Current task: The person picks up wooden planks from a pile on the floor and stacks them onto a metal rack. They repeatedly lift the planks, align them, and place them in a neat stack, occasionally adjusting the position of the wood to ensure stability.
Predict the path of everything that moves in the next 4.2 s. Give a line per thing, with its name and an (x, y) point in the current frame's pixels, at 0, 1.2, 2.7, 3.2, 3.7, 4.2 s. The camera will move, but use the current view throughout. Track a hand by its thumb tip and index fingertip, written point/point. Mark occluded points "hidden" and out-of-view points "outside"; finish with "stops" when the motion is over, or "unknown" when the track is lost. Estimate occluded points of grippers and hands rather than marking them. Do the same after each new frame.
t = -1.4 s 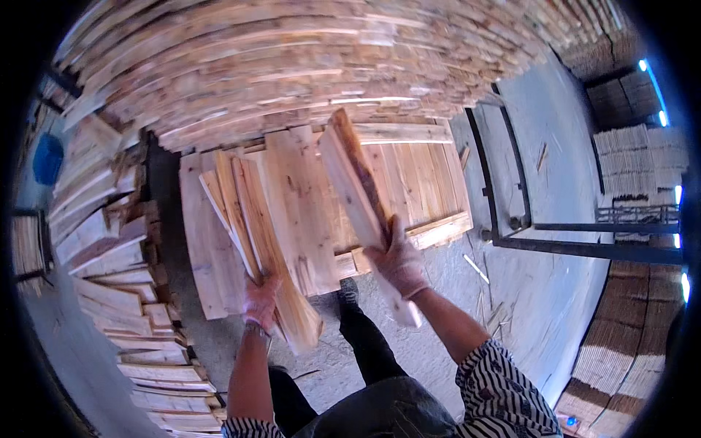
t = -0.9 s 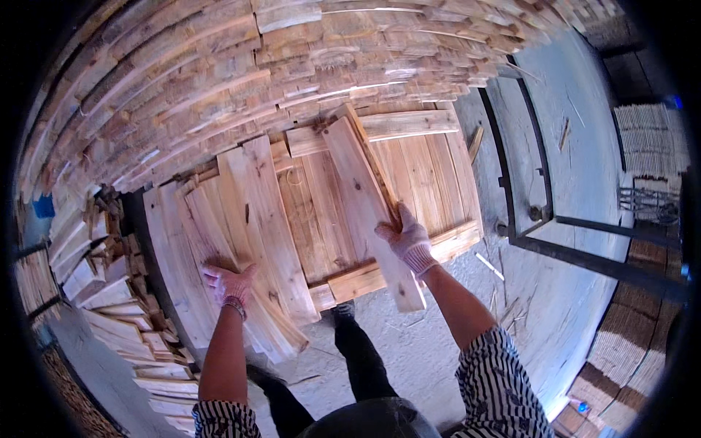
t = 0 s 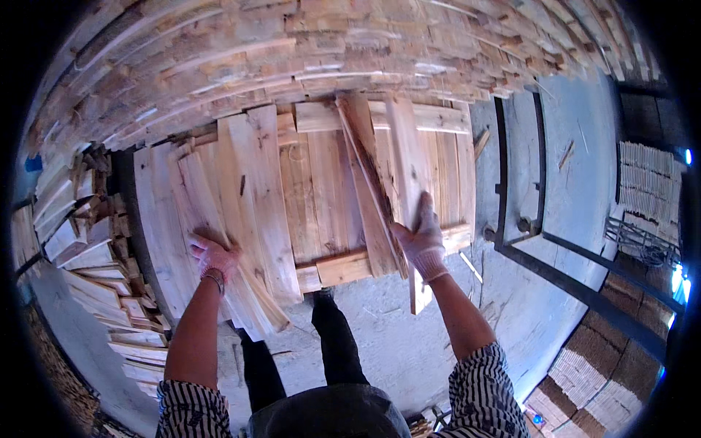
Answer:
bunch of planks with a dark bark edge: (403, 197) (352, 196) (339, 188) (329, 191) stops
small bunch of pale planks: (226, 243) (226, 243) (226, 244) (221, 243) (378, 218) (399, 200)
left hand: (238, 250)/(190, 239) (236, 248)/(191, 239) (238, 251)/(190, 242) (243, 247)/(203, 236) (291, 233)/(247, 203) (276, 261)/(236, 221)
right hand: (398, 226)/(428, 194) (349, 225)/(374, 189) (331, 202)/(359, 173) (280, 257)/(295, 216) (369, 253)/(404, 211) (388, 220)/(413, 190)

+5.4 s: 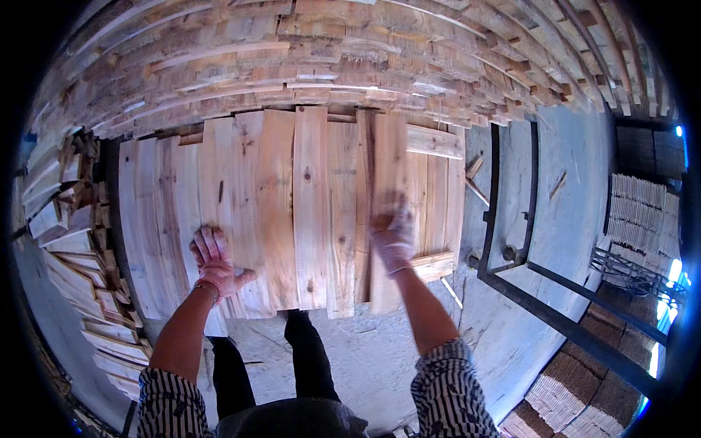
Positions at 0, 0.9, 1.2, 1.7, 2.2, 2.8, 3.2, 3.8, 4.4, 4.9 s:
bundle of tan wooden planks: (112, 345) (112, 345) (112, 345) (112, 352) (112, 359) (137, 348) (135, 368) (100, 403) (51, 336) (187, 218)
left hand: (250, 276)/(216, 226) (228, 334)/(221, 319) (191, 367)/(192, 361) (155, 373)/(160, 360) (158, 375)/(169, 365) (160, 364)/(167, 352) (166, 378)/(177, 367) outside/(166, 417) (172, 411)/(148, 370) (202, 298)/(198, 256)
right hand: (377, 219)/(406, 194) (253, 369)/(244, 345) (169, 362)/(174, 343) (141, 354)/(150, 339) (150, 363)/(157, 348) (143, 336)/(152, 318) (154, 369)/(165, 359) outside/(168, 400) outside/(158, 372) (216, 316)/(249, 236)

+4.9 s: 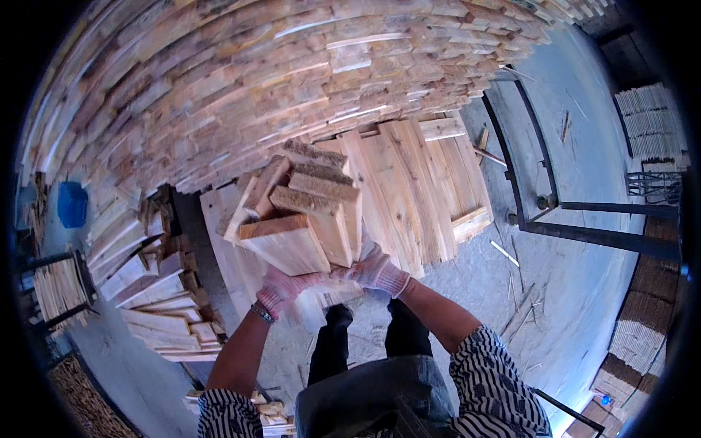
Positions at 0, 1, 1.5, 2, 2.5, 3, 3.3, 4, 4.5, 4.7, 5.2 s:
bundle of tan wooden planks: (305, 214) (350, 236) (343, 246) (347, 244) (343, 243) (343, 248) (338, 250) (291, 271) (305, 286) (308, 339) (317, 325)
narrow golden wooden plank: hidden (435, 208) (444, 189) (470, 171) (477, 172) (501, 187) (481, 246) (456, 276) (472, 273) (471, 237) (462, 228)
left hand: (318, 273)/(306, 251) (374, 221)/(347, 223) (371, 224)/(340, 223) (371, 225)/(342, 222) (370, 226)/(339, 224) (363, 227)/(337, 226) (360, 230)/(339, 224) (305, 262)/(280, 260) (315, 277)/(296, 281) (306, 334)/(301, 334) (309, 323)/(310, 320)
right hand: (332, 280)/(344, 222) (429, 218)/(445, 195) (442, 188)/(452, 174) (472, 190)/(479, 164) (472, 180)/(483, 160) (504, 195)/(500, 181) (478, 241)/(470, 241) (475, 258)/(462, 260) (488, 247)/(477, 258) (468, 219)/(469, 223) (452, 236)/(459, 223)

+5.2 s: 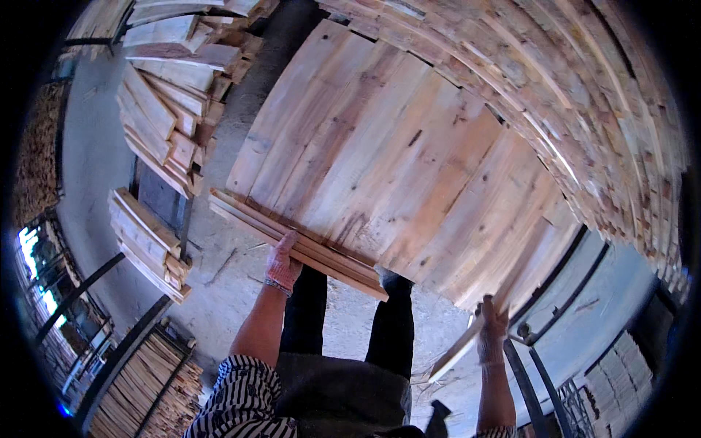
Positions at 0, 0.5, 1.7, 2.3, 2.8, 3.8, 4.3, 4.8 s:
bundle of tan wooden planks: (296, 245) (351, 154) (402, 86) (399, 88) (455, 164) (319, 222) (318, 228) (331, 225)
narrow golden wooden plank: (495, 301) (486, 240) (498, 227) (534, 190) stops
pale pinkish wooden plank: hidden hidden hidden hidden hidden (459, 235) (458, 292) (466, 290)
left hand: (292, 237)/(294, 233) (316, 230)/(287, 173) (391, 83)/(406, 71) (372, 87)/(403, 59) (397, 187)/(411, 135) (335, 233)/(345, 213) (317, 234)/(336, 209) (324, 251)/(339, 209)
right hand: (485, 301)/(495, 294) (469, 271)/(501, 251) (490, 271)/(515, 247) (537, 196)/(535, 172) (435, 273)/(458, 234) (458, 271)/(483, 248) (470, 308)/(475, 286) (402, 326)/(427, 303)

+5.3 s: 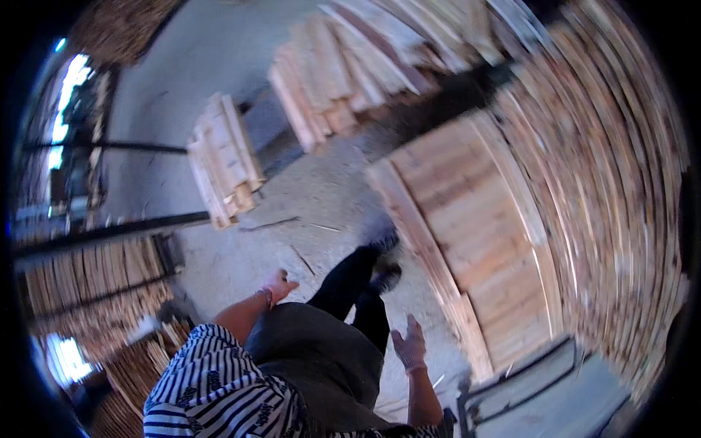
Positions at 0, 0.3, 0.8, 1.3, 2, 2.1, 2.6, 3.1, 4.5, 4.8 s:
thick bundle of mixed planks: (228, 153) (228, 153) (228, 153) (235, 148) (239, 148) (242, 148) (254, 145) (258, 140) (270, 208) (413, 260)
left hand: (298, 284)/(285, 274) (263, 293)/(254, 287) (222, 195)/(225, 200) (243, 185)/(231, 191) (245, 173)/(234, 181) (248, 170)/(242, 178) (239, 157)/(245, 174) (235, 151)/(244, 161) (227, 220)/(240, 192) (362, 271)/(376, 238)
right hand: (393, 332)/(412, 314) (375, 328)/(389, 308) (318, 219)/(321, 230) (283, 130)/(289, 143) (257, 135)/(271, 136) (260, 132)/(273, 125) (273, 136)/(283, 122) (269, 124)/(286, 124) (249, 232)/(275, 233) (412, 314)/(424, 289)

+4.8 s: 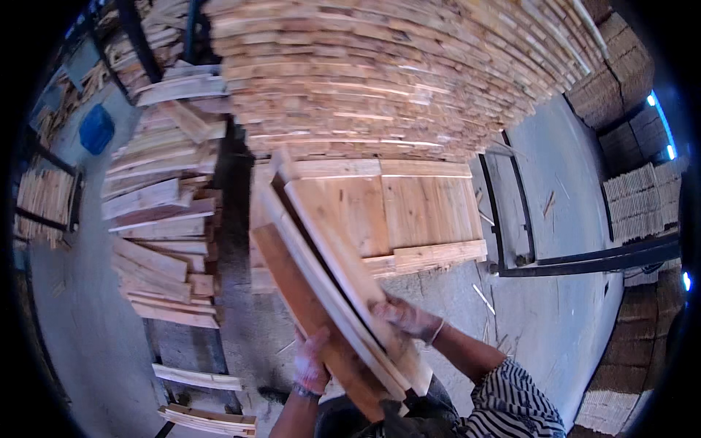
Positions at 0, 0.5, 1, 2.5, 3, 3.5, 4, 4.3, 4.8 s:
thick bundle of mixed planks: (334, 296) (407, 222) (408, 225) (417, 215) (417, 215) (417, 215) (417, 215) (416, 208) (410, 221)
wide orange-tinted planks: hidden (403, 206) (328, 212) (268, 202) (277, 197) stops
light brown wooden plank: hidden hidden (378, 224) (378, 224) (389, 214) (355, 212) (363, 211) stops
left hand: (323, 339)/(305, 317) (386, 240)/(368, 229) (325, 241)/(293, 229) (263, 234)/(250, 219) (296, 238)/(264, 218) (300, 239)/(267, 215) (293, 241)/(258, 214) (291, 241)/(257, 218) (290, 238)/(258, 210)
right hand: (372, 313)/(361, 296) (409, 242)/(427, 227) (422, 240)/(430, 225) (312, 239)/(332, 221) (400, 245)/(410, 219) (354, 225)/(371, 213) (358, 222)/(377, 207) (397, 220)/(421, 203) (409, 229)/(416, 217)

